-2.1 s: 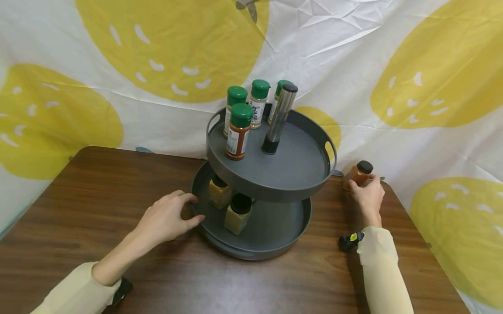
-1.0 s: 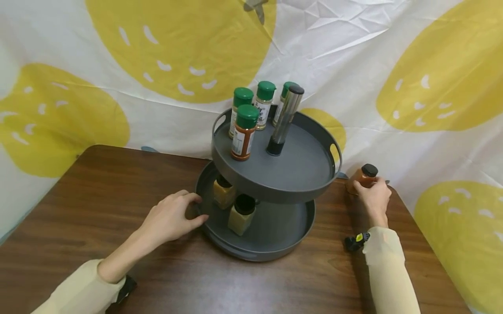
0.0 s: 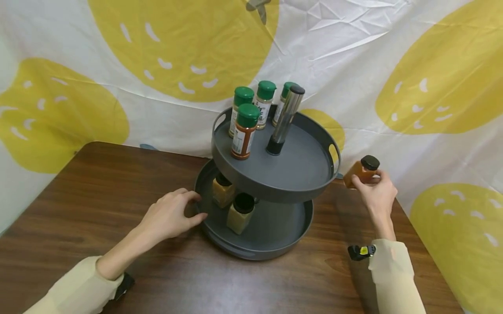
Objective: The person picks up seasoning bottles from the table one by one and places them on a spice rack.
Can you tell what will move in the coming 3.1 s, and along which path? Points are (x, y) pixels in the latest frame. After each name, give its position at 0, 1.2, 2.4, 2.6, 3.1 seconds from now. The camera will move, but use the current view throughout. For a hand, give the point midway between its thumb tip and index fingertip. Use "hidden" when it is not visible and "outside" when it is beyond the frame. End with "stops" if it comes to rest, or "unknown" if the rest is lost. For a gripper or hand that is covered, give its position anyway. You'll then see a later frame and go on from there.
orange spice bottle with black cap: hidden (340, 179) (295, 204) (289, 205) (281, 208)

